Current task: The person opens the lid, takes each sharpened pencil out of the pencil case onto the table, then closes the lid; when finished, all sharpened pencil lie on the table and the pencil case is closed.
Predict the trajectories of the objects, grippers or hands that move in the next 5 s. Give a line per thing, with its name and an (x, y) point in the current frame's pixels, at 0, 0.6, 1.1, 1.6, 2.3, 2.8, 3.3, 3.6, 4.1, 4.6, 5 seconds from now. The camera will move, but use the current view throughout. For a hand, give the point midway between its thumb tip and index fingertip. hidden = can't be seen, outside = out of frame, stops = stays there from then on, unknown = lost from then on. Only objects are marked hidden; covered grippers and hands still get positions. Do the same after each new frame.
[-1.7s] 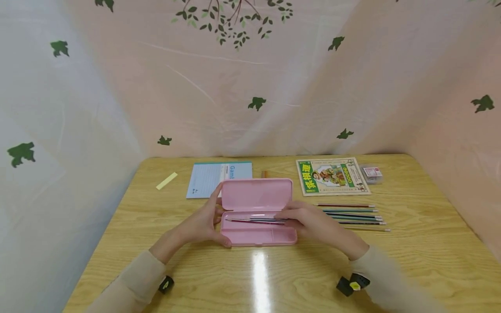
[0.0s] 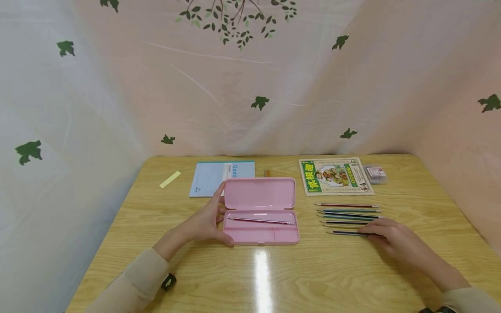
red pencil: (261, 221) (261, 221) (261, 221) (261, 221) (261, 221) (260, 221) (260, 221) (260, 221) (259, 214) (290, 213) (336, 212)
right hand: (365, 234) (360, 230) (338, 216) (299, 212) (268, 219) (268, 221) (267, 222) (268, 222) (269, 217) (304, 215) (348, 215)

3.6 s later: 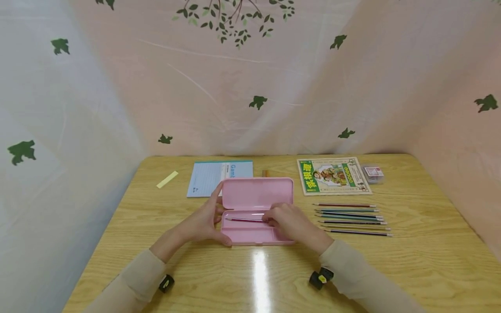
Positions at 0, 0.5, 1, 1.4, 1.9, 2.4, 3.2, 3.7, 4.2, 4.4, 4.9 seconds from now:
red pencil: (258, 221) (257, 215) (288, 213) (334, 212) (357, 237) (358, 238) (358, 238) (358, 238) (363, 239) stops
right hand: (266, 222) (267, 217) (302, 215) (346, 215) (369, 238) (372, 239) (372, 241) (369, 238) (334, 204) (318, 193) (298, 190)

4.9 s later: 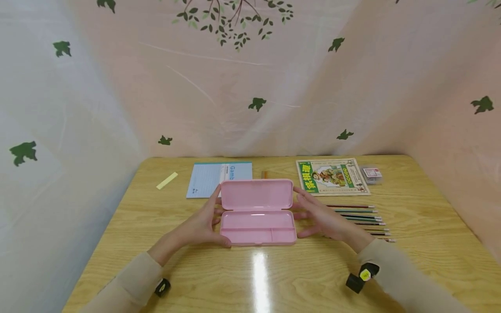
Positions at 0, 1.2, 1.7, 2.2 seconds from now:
pink pencil case: (258, 213) (259, 224) stops
left hand: (227, 211) (234, 222) stops
right hand: (297, 191) (291, 207) (287, 215) (286, 217)

